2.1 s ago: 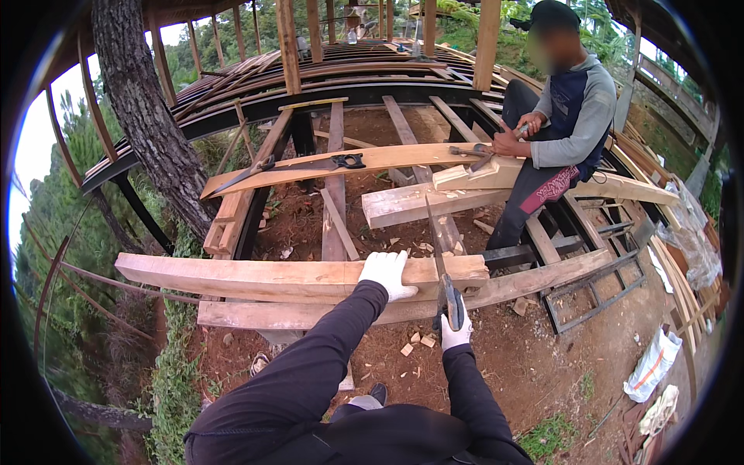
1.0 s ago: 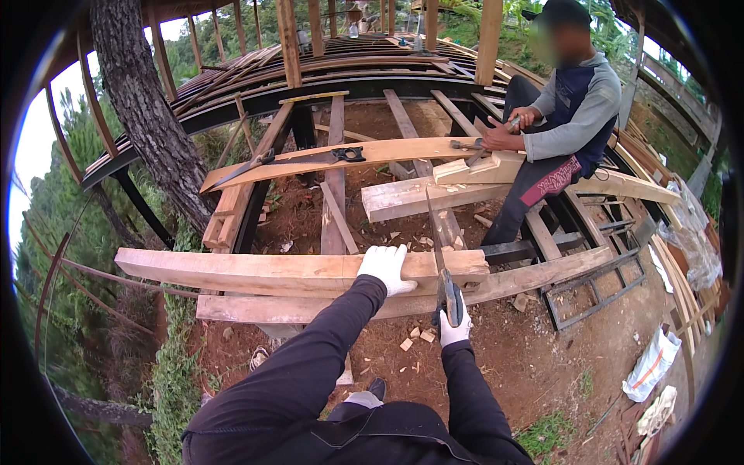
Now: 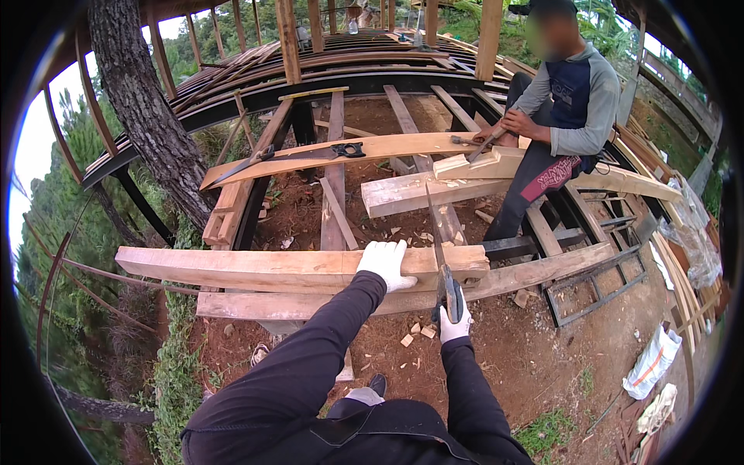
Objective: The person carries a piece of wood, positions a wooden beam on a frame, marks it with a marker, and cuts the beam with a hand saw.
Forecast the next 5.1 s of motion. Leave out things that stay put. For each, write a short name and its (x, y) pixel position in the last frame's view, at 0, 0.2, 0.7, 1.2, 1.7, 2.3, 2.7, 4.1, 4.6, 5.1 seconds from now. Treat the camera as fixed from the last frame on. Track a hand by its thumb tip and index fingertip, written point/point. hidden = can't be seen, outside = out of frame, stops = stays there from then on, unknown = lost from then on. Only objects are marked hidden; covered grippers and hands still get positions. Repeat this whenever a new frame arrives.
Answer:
hand saw with dark handle: (442, 263) (442, 264) (442, 263) (443, 264) (442, 261) (443, 261) (447, 261) (440, 266) (451, 313) (446, 281)
right hand: (440, 307)/(455, 284) (440, 307)/(455, 285) (440, 308)/(455, 284) (440, 306)/(455, 284) (443, 306)/(458, 283) (447, 308)/(461, 286) (447, 307)/(461, 286) (439, 304)/(455, 283) (454, 359)/(470, 335) (445, 321)/(460, 301)

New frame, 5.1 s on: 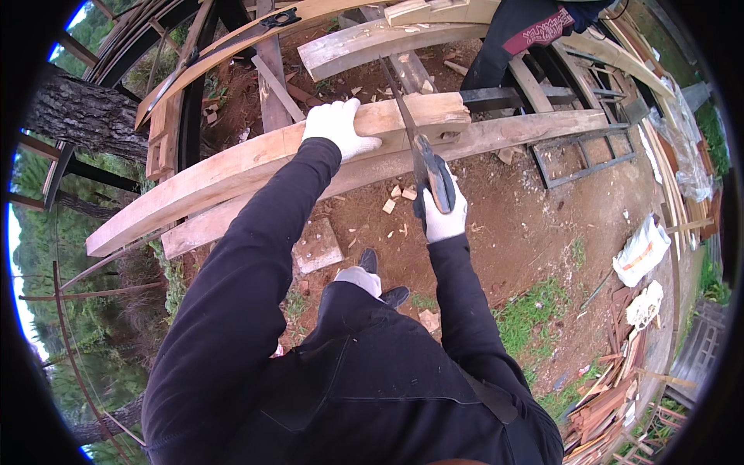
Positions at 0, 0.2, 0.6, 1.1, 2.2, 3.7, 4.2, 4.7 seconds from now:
hand saw with dark handle: (416, 142) (433, 204) (411, 129) (441, 157) (425, 146) (418, 150) (422, 159) (420, 176)
left hand: (376, 142)/(355, 105) (373, 146)/(351, 108) (372, 142)/(352, 103) (334, 151)/(323, 115) (326, 143)/(324, 117) (391, 138)/(374, 102) (393, 134)/(375, 100) (385, 143)/(368, 108)
right hand: (423, 192)/(438, 165) (443, 267)/(458, 234) (420, 178)/(433, 149) (439, 236)/(460, 208) (432, 214)/(453, 172) (422, 208)/(438, 184) (432, 215)/(446, 189) (427, 228)/(441, 201)

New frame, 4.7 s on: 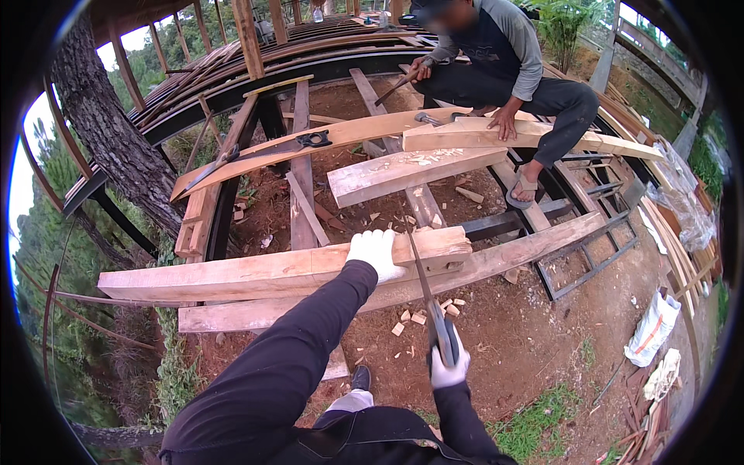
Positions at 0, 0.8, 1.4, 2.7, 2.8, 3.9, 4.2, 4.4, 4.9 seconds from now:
hand saw with dark handle: (429, 299) (429, 294) (435, 321) (426, 250) (422, 249) (424, 257) (430, 307) (423, 247) (427, 247)
right hand: (433, 344)/(447, 321) (434, 341)/(447, 317) (438, 367)/(451, 343) (426, 294)/(440, 270) (425, 290)/(439, 267) (427, 304)/(441, 280) (438, 360)/(451, 332) (430, 292)/(442, 269) (430, 292)/(443, 268)

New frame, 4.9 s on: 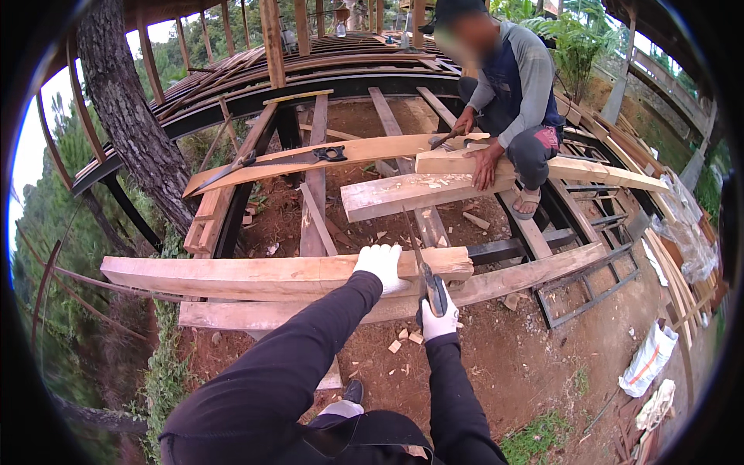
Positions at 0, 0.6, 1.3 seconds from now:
hand saw with dark handle: (422, 267) (418, 273) (423, 336)
right hand: (422, 310)/(436, 288) (420, 321)/(434, 297) (421, 390)/(439, 363)

